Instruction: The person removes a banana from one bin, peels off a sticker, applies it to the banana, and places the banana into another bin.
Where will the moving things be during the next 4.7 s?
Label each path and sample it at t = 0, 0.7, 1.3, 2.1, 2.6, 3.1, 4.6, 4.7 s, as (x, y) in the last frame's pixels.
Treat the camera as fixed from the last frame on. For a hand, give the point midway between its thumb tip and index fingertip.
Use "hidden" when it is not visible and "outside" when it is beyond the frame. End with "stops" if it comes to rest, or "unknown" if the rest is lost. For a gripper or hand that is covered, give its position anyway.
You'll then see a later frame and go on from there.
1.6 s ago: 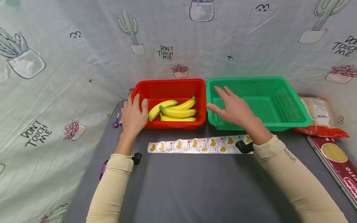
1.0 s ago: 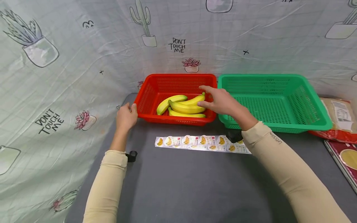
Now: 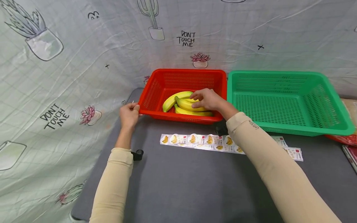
yellow banana: (192, 106) (192, 106) (192, 103) (202, 125) (219, 163) (222, 166) stops
left hand: (137, 104) (137, 104) (137, 104) (138, 104) (138, 104) (138, 104) (172, 136) (172, 135)
right hand: (190, 102) (189, 104) (189, 100) (206, 127) (219, 165) stops

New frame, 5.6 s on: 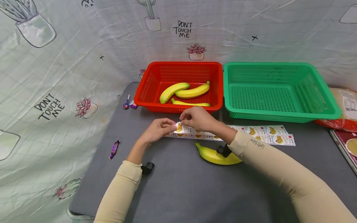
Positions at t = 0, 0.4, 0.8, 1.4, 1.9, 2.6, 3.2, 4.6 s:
white banana-print sticker: (182, 128) (183, 129) (183, 129) (187, 126) (203, 124) (215, 124) (219, 127) (228, 142)
left hand: (175, 127) (176, 128) (175, 126) (174, 125) (167, 126) (181, 115) (209, 120) (216, 137)
right hand: (180, 123) (180, 126) (181, 126) (184, 123) (202, 120) (213, 119) (215, 121) (233, 147)

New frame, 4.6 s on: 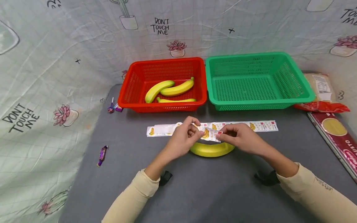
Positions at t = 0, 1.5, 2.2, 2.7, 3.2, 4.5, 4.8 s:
yellow banana: (211, 150) (210, 152) (212, 152) (213, 151) (212, 151) (223, 132) (238, 96)
white banana-print sticker: (210, 134) (210, 148) (211, 150) (212, 150) (211, 150) (220, 131) (236, 94)
left hand: (201, 131) (206, 151) (205, 151) (206, 152) (206, 151) (214, 132) (230, 96)
right hand: (218, 140) (212, 149) (216, 152) (219, 146) (317, 84) (310, 96) (311, 96)

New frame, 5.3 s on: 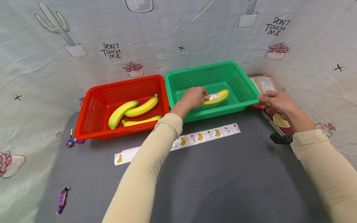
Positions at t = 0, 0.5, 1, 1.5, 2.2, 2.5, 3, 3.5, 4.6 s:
yellow banana: (213, 99) (214, 106) (214, 106) (207, 106) stops
white banana-print sticker: (214, 97) (215, 106) (215, 106) (210, 106) stops
left hand: (208, 97) (210, 106) (210, 106) (150, 79) (75, 125) stops
right hand: (256, 97) (256, 97) (256, 97) (254, 99) (252, 98) (253, 99) (217, 80) (126, 106) (131, 119)

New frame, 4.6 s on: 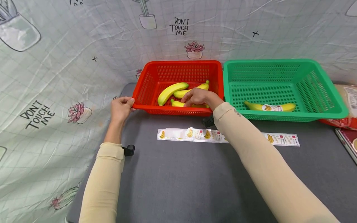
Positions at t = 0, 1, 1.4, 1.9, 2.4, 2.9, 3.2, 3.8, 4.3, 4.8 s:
yellow banana: (190, 105) (208, 104) (228, 157) (227, 161) (228, 161) (228, 161) (228, 161) (228, 161) (228, 161) (231, 161)
left hand: (132, 99) (132, 99) (132, 99) (132, 98) (127, 99) (176, 123) (184, 128) (184, 130) (185, 129) (189, 128)
right hand: (182, 104) (205, 98) (227, 153) (226, 159) (226, 159) (226, 160) (226, 159) (226, 159) (226, 159) (213, 129)

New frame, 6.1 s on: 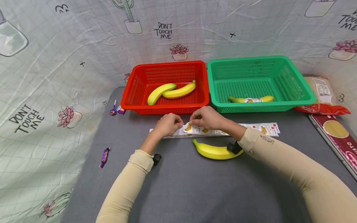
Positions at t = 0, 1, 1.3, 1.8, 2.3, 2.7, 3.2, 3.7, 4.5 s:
white banana-print sticker: (192, 128) (195, 126) (197, 126) (210, 125) (209, 126) (208, 122) (218, 123) (222, 141) (220, 151)
left hand: (181, 126) (177, 127) (177, 125) (201, 120) (202, 121) (199, 119) (208, 121) (214, 140) (213, 152)
right hand: (190, 124) (195, 121) (197, 120) (208, 119) (207, 120) (222, 115) (225, 129) (231, 145) (227, 153)

